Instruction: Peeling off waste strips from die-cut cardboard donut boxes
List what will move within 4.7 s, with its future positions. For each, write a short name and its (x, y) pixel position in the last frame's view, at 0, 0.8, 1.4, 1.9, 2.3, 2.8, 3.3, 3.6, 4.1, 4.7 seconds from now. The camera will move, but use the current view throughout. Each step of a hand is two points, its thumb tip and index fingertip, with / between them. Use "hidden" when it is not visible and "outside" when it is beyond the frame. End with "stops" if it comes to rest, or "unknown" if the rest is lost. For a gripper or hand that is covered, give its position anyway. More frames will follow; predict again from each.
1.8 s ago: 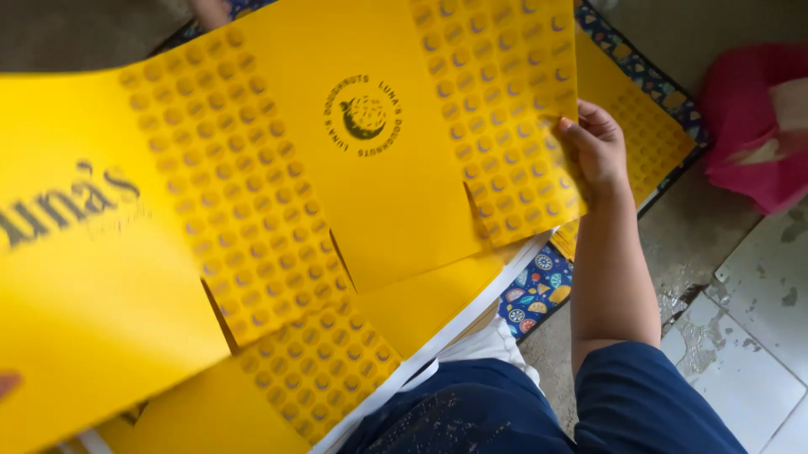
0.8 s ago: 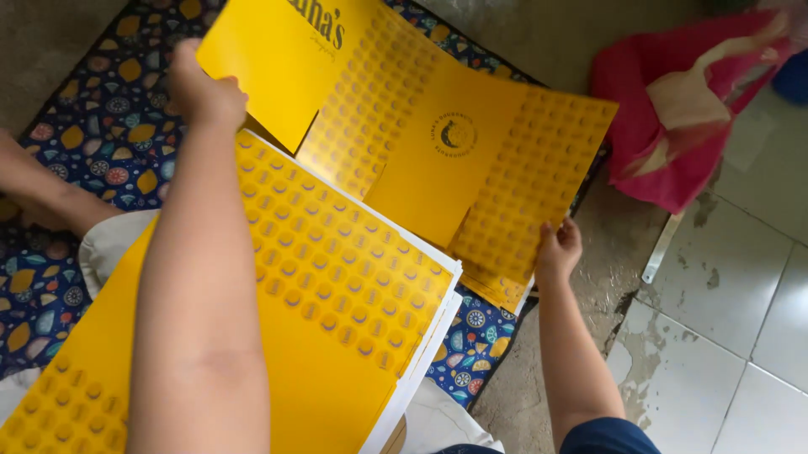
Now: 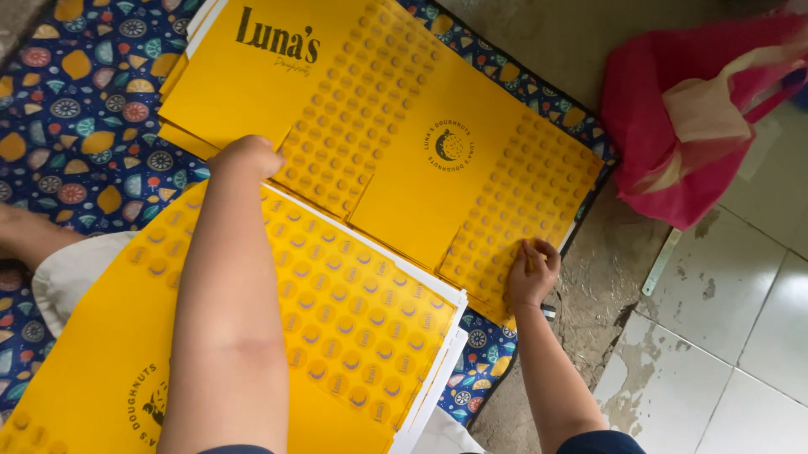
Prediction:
left hand: (278, 152)/(270, 143) outside outside outside outside outside outside outside outside outside
right hand: (524, 248)/(527, 240) (496, 231)/(496, 222) (266, 368)/(268, 299) outside outside outside outside outside outside outside

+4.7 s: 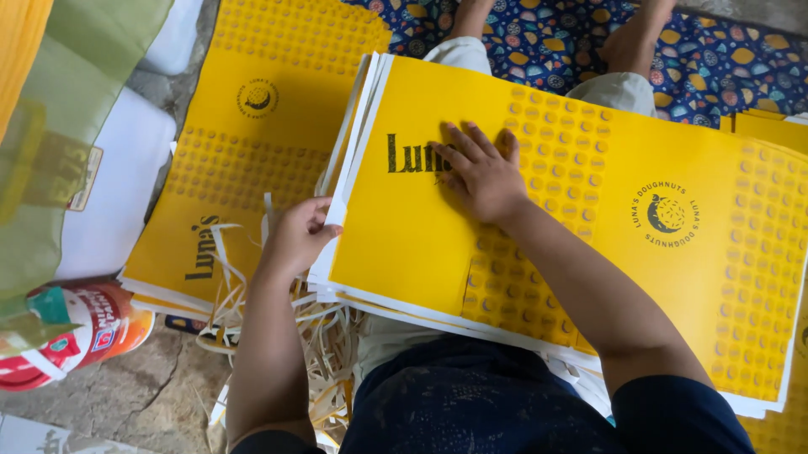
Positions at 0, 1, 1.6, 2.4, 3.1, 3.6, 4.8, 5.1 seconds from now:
long white cardboard waste strip: (331, 221) (319, 328) (467, 228) (495, 197) (601, 179) (657, 199) outside outside
left hand: (333, 228)/(328, 200) (297, 329)/(300, 293) (421, 203)/(453, 203) (413, 184)/(444, 204) (509, 301)/(516, 240) (506, 297)/(512, 237) (558, 290)/(552, 229) (568, 303)/(572, 241)
right hand: (442, 176)/(435, 144) (484, 203)/(490, 156) (551, 293)/(560, 242) (529, 310)/(528, 300) (582, 305)/(580, 294) (632, 325)/(658, 298) (749, 286)/(763, 293) (755, 275)/(753, 286)

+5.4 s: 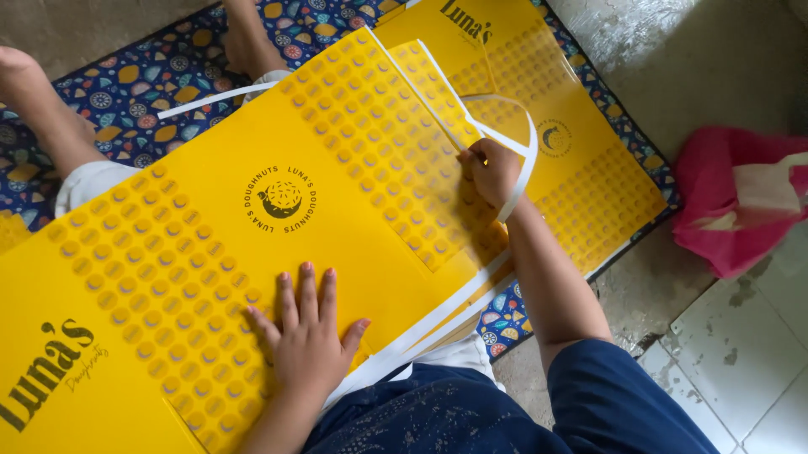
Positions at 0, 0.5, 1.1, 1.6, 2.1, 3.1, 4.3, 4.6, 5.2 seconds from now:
long white cardboard waste strip: (530, 149) (518, 138) (477, 140) (468, 134) (427, 178) (228, 184) (344, 225) (264, 308) (323, 206)
left hand: (367, 321)/(330, 270) (356, 345)/(328, 289) (356, 347)/(327, 295) (361, 347)/(331, 295) (430, 267)/(386, 254) (141, 295)/(161, 282) (273, 328)/(273, 313) (316, 340)/(218, 270) (227, 287)/(216, 289)
right hand: (463, 152)/(468, 165) (448, 122)/(455, 134) (418, 87)/(426, 84) (418, 33)/(425, 43) (224, 144)/(240, 139) (300, 203)/(260, 156) (365, 174)/(320, 191) (261, 357)/(228, 325) (487, 99)/(448, 115)

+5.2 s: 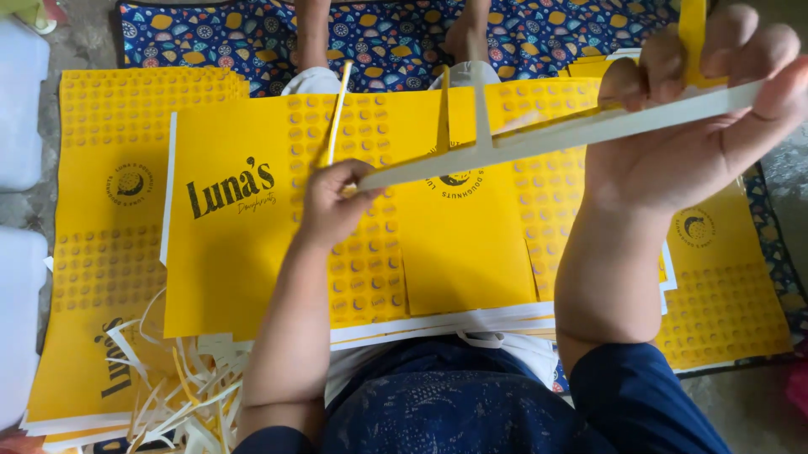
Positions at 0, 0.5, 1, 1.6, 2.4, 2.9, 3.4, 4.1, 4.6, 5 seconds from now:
long white cardboard waste strip: (530, 141) (345, 168) (419, 213) (382, 261) (398, 273) (392, 243) (380, 250) (422, 266) (404, 268) (315, 304)
left hand: (383, 188)/(377, 184) (195, 121)/(228, 145) (386, 198)/(384, 203) (296, 168)/(307, 192) (370, 171)/(384, 191) (323, 194)/(336, 197) (303, 171)/(324, 195) (446, 260)/(428, 227) (438, 279)/(440, 282) (350, 307)/(355, 313)
right hand: (791, 73)/(731, 83) (456, 184)/(464, 185) (440, 279)/(534, 183) (397, 287)/(398, 264) (403, 329)/(428, 311) (388, 314)/(411, 209) (412, 259)/(406, 233) (426, 293)/(430, 253) (401, 296)/(392, 246) (322, 326)/(309, 309)

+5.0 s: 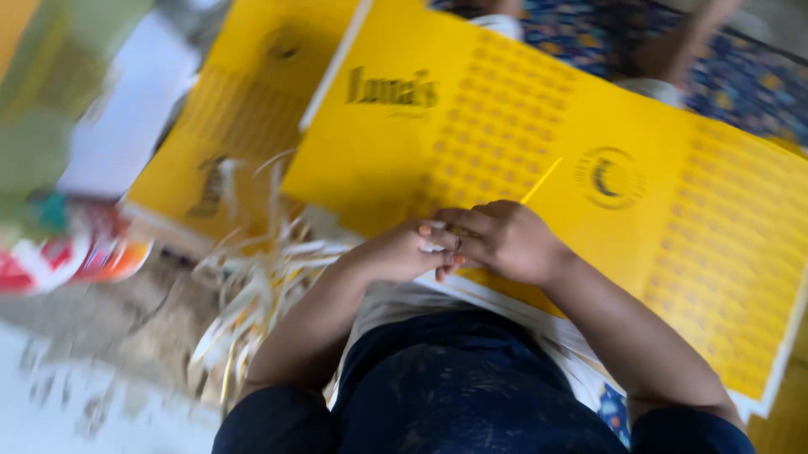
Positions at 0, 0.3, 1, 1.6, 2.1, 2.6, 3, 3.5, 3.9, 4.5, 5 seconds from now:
yellow die-cut doughnut box sheet: (543, 164) (543, 164) (543, 164) (543, 164) (543, 164) (534, 177) (529, 180) (620, 170) (662, 157) (621, 159) (625, 171)
long white cardboard waste strip: (436, 237) (287, 276) (287, 287) hidden hidden hidden hidden hidden hidden hidden hidden
left hand: (457, 257)/(458, 264) (323, 288)/(297, 251) (328, 313)/(266, 285) (317, 247)/(241, 220) (466, 199)/(456, 147) (470, 198)/(458, 146) (469, 202)/(454, 150) (368, 94)/(359, 81) (366, 82)/(350, 65) (371, 103)/(362, 92) (355, 134)/(343, 119)
right hand: (444, 260)/(439, 239) (278, 275)/(287, 268) (317, 316)/(293, 292) (400, 269)/(385, 257) (655, 269)/(695, 238) (756, 282)/(771, 284) (750, 277)/(766, 288) outside outside outside outside

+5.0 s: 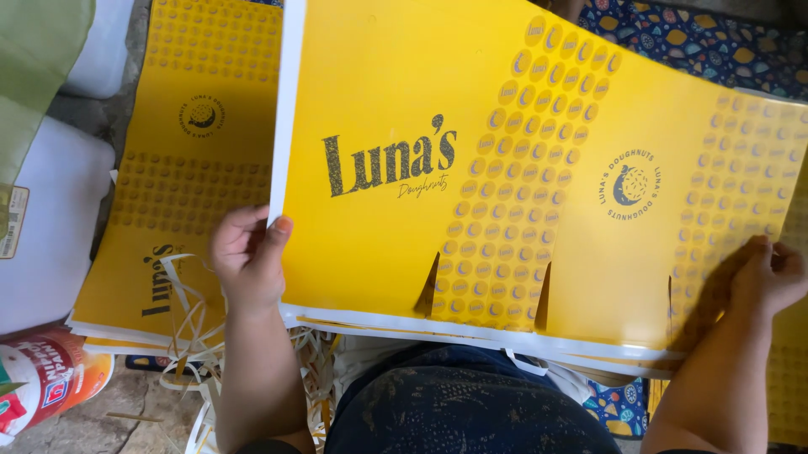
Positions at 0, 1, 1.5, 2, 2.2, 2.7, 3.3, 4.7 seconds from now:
yellow die-cut doughnut box sheet: (562, 183) (538, 205) (489, 155) (264, 122) (186, 143) (151, 156) (162, 158) (217, 142)
left hand: (284, 226)/(268, 214) (301, 195)/(290, 182) (230, 201)/(215, 194) (96, 319)/(86, 322) (114, 337)/(109, 344) (150, 325)/(145, 329) (159, 328)/(137, 323) (413, 167)/(368, 122)
right hand: (767, 238)/(768, 241) (746, 238)/(749, 241) (749, 254)/(735, 242) outside outside outside (256, 42)/(247, 19) (556, 163)/(564, 129)

